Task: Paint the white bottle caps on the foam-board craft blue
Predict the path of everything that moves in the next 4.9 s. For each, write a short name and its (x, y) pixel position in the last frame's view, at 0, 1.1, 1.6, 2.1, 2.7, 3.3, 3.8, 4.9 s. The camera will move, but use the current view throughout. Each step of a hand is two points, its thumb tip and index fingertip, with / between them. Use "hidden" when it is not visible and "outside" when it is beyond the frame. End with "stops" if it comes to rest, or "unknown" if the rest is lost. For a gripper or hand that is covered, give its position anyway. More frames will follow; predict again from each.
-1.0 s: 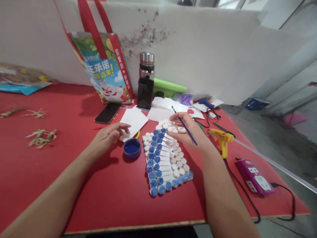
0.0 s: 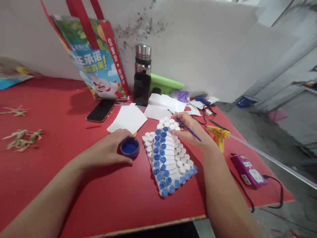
blue paintbrush: (185, 126) (188, 127) (230, 111) (222, 72) (193, 86) (171, 96) (161, 104) (167, 100)
small jar of blue paint: (130, 148) (138, 122) (137, 131) (136, 127) (140, 130) stops
left hand: (131, 159)/(134, 143) (146, 134)/(139, 116) (146, 142)/(141, 125) (146, 136)/(140, 121) (149, 141)/(145, 123) stops
right hand: (171, 132)/(172, 120) (175, 132)/(175, 121) (214, 97)/(201, 99) (196, 69)/(198, 84) (174, 82)/(177, 98) (149, 101)/(160, 116) (143, 108)/(155, 119) (151, 102)/(160, 114)

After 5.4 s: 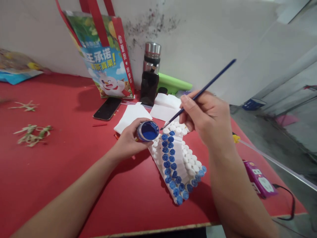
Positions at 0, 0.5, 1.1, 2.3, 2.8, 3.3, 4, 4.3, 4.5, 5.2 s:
blue paintbrush: (196, 97) (217, 110) (202, 113) (206, 112) (207, 113) (208, 111) (209, 112) (203, 113) (207, 112) (208, 112)
right hand: (179, 94)/(184, 110) (206, 102)/(201, 116) (192, 110)/(188, 121) (196, 108)/(192, 120) (195, 109)/(191, 123) (197, 108)/(193, 120) (196, 107)/(193, 121) (193, 109)/(191, 121) (197, 108)/(194, 119) (198, 108)/(194, 119)

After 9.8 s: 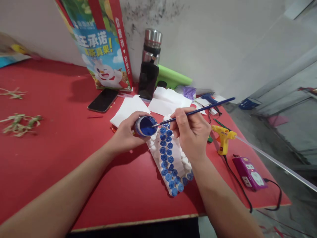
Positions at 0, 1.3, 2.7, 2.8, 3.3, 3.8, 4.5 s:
blue paintbrush: (192, 112) (213, 108) (206, 109) (205, 109) (205, 109) (206, 109) (208, 110)
right hand: (177, 110)/(173, 119) (198, 102)/(193, 114) (190, 105)/(187, 115) (189, 105)/(186, 116) (188, 106)/(184, 117) (187, 107)/(184, 118) (190, 106)/(186, 117)

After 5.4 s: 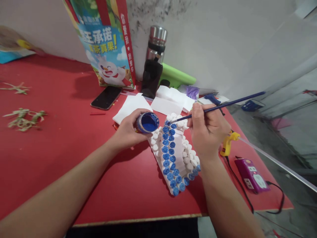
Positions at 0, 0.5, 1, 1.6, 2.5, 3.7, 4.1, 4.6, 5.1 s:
blue paintbrush: (214, 108) (215, 109) (219, 108) (215, 107) (216, 107) (214, 109) (221, 108) (212, 111) (208, 114)
right hand: (197, 105)/(191, 116) (196, 105)/(190, 116) (201, 104)/(194, 115) (198, 104)/(192, 115) (197, 104)/(191, 115) (191, 110)/(186, 117) (198, 103)/(198, 114) (182, 112)/(183, 118) (176, 115)/(178, 120)

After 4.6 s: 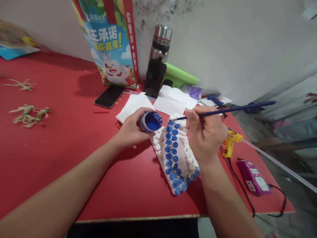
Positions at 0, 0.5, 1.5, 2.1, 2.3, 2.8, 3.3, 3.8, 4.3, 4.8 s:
blue paintbrush: (218, 112) (215, 114) (220, 112) (219, 109) (223, 109) (223, 105) (220, 105) (222, 106) (217, 107) (218, 106)
right hand: (188, 112)/(188, 117) (182, 115)/(183, 120) (186, 113)/(187, 119) (188, 111)/(189, 119) (190, 110)/(191, 118) (205, 103)/(200, 112) (200, 104)/(198, 114) (201, 104)/(198, 113) (198, 104)/(196, 113) (198, 105)/(196, 113)

